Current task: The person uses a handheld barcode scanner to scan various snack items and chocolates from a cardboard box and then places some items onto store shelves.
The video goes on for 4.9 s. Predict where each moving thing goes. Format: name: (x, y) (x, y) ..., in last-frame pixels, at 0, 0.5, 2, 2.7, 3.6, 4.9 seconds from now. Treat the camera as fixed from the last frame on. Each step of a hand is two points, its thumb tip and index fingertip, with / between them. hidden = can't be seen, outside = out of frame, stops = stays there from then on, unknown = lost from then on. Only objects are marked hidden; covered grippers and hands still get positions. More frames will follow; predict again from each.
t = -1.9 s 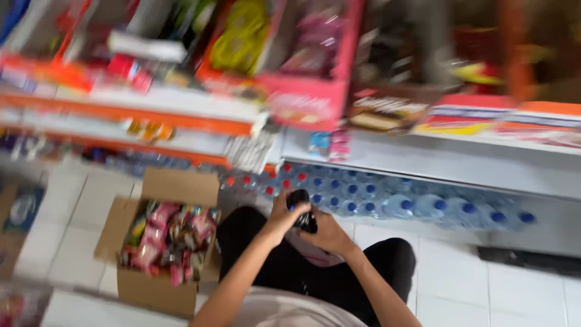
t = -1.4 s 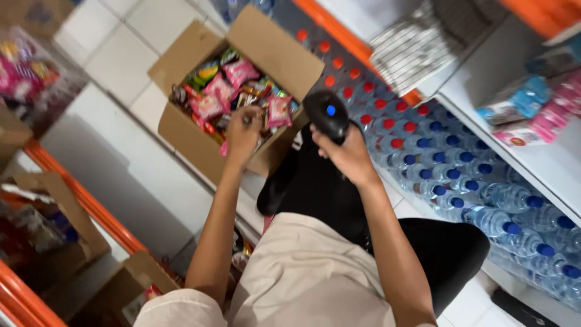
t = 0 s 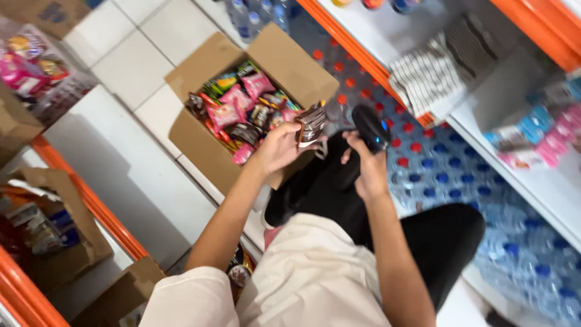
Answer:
black handheld barcode scanner: (369, 129) (461, 165) (455, 222) (574, 231) outside (328, 148)
brown chocolate pie packet: (311, 125) (393, 146) (435, 170) (525, 174) hidden hidden
brown chocolate pie packet: (245, 133) (245, 133) (245, 133) (245, 133) hidden (276, 139)
left hand: (304, 128)/(317, 114) (382, 139)/(403, 136) (440, 154)/(436, 153) (517, 175)/(524, 171) outside (266, 142)/(256, 130)
right hand: (353, 139)/(355, 133) (425, 170)/(434, 161) (462, 239)/(479, 217) (525, 229)/(571, 200) outside (316, 157)/(317, 158)

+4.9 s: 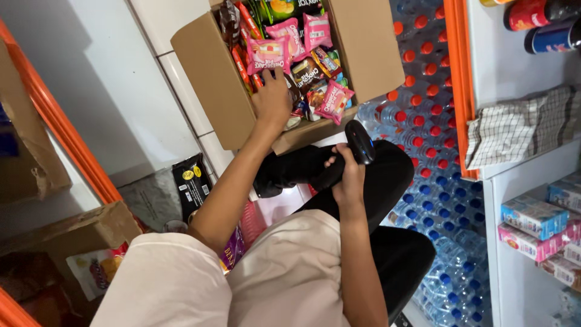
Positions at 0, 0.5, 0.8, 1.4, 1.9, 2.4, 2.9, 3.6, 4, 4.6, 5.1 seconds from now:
black handheld barcode scanner: (359, 143) (360, 142) (378, 142) (472, 208) (485, 256) (507, 285) outside outside (505, 235) (370, 156) (361, 147)
brown chocolate pie packet: (290, 94) (313, 104) (343, 97) (462, 150) (516, 189) (573, 237) outside outside hidden hidden hidden
left hand: (282, 95)/(277, 73) (313, 98)/(312, 89) (331, 92)/(329, 89) (431, 140)/(430, 137) (479, 175)/(478, 173) (528, 223)/(527, 217) outside outside (462, 205)/(471, 203) (313, 111)/(313, 95) (319, 90)/(319, 67)
right hand: (340, 146)/(340, 146) (341, 147)/(341, 146) (364, 149)/(358, 146) (454, 211)/(444, 201) (460, 251)/(456, 245) (480, 274)/(476, 269) outside outside (478, 230)/(481, 225) (353, 159)/(352, 159) (345, 149)/(344, 148)

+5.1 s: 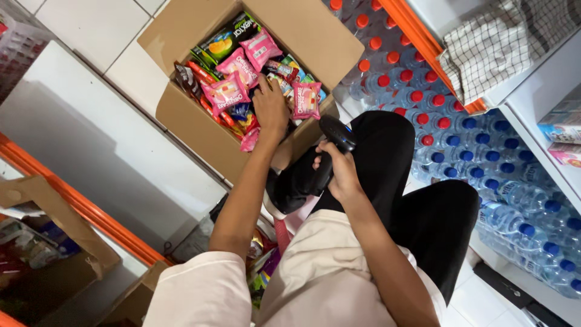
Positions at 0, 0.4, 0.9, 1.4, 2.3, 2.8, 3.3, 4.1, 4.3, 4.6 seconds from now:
black handheld barcode scanner: (337, 134) (338, 136) (402, 204) (427, 234) outside hidden outside (301, 140) (306, 139) (315, 141)
brown chocolate pie packet: (271, 85) (286, 105) (362, 151) (406, 178) hidden hidden hidden hidden hidden hidden
brown chocolate pie packet: (186, 78) (186, 78) (186, 78) (186, 78) (186, 78) (186, 78) (186, 78) (186, 78) (186, 78) (183, 97)
left hand: (286, 97)/(274, 79) (280, 94)/(279, 84) (353, 139)/(361, 119) (393, 157)/(405, 139) unknown
right hand: (321, 143)/(322, 142) (323, 148)/(323, 146) (413, 224)/(415, 205) (445, 261)/(445, 235) outside outside outside (291, 156)/(290, 152) (294, 154)/(294, 150) (303, 155)/(304, 150)

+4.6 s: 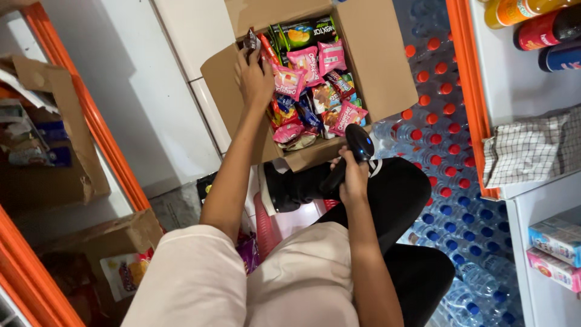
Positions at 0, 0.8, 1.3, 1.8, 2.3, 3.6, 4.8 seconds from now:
black handheld barcode scanner: (359, 144) (352, 168) (534, 270) outside outside (358, 179) (384, 165)
brown chocolate pie packet: (251, 45) (356, 97) (531, 245) outside outside hidden hidden
left hand: (265, 63)/(257, 50) (345, 126)/(341, 96) (454, 241)/(494, 248) outside outside (316, 190)/(313, 178) (311, 193)/(310, 190)
right hand: (343, 151)/(343, 147) (335, 182)/(346, 168) (493, 257)/(511, 242) outside outside (339, 184)/(342, 181) (363, 168)/(365, 164)

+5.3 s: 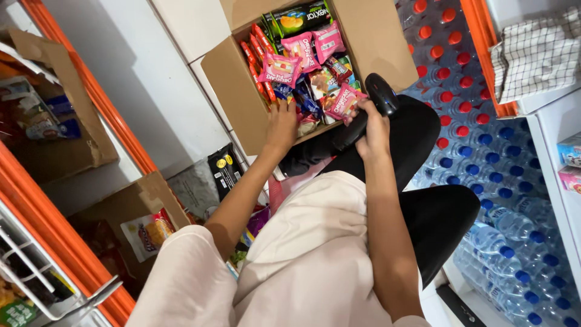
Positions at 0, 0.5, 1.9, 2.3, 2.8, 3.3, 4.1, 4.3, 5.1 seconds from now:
black handheld barcode scanner: (380, 95) (380, 94) (430, 187) (452, 202) (557, 236) outside outside (560, 178) (372, 121)
pink cheesecake pie packet: (289, 116) (301, 99) (405, 132) (423, 152) (517, 226) outside hidden hidden hidden
pink cheesecake pie packet: (281, 69) (281, 69) (281, 69) (281, 69) (281, 69) hidden hidden hidden (284, 81)
left hand: (297, 118)/(291, 107) (299, 107)/(292, 92) (389, 148)/(403, 103) (402, 168)/(428, 132) (468, 206)/(519, 214) outside outside (545, 135)/outside (294, 94)/(299, 69)
right hand: (361, 101)/(361, 102) (360, 100)/(362, 100) (431, 211)/(438, 187) (454, 226)/(466, 202) (515, 231)/(528, 218) outside outside (517, 168)/(526, 165) (350, 132)/(355, 126)

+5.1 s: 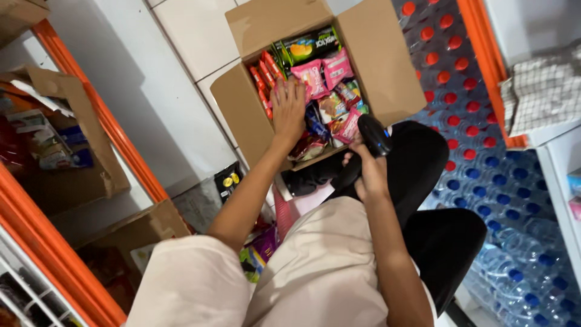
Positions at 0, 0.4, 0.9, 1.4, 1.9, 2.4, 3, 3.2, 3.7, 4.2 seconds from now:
black handheld barcode scanner: (374, 135) (368, 132) (382, 177) (391, 216) (519, 254) outside outside outside outside outside
pink cheesecake pie packet: (285, 92) (306, 90) (338, 117) (358, 144) (447, 199) outside outside outside outside hidden
left hand: (295, 106)/(299, 81) (311, 105)/(304, 79) (325, 108)/(340, 101) (358, 147)/(370, 124) (432, 214)/(454, 181) outside outside outside outside outside
right hand: (353, 146)/(357, 139) (349, 143)/(352, 138) (386, 195)/(391, 174) (411, 236)/(407, 209) (477, 253)/(486, 228) outside outside outside outside outside

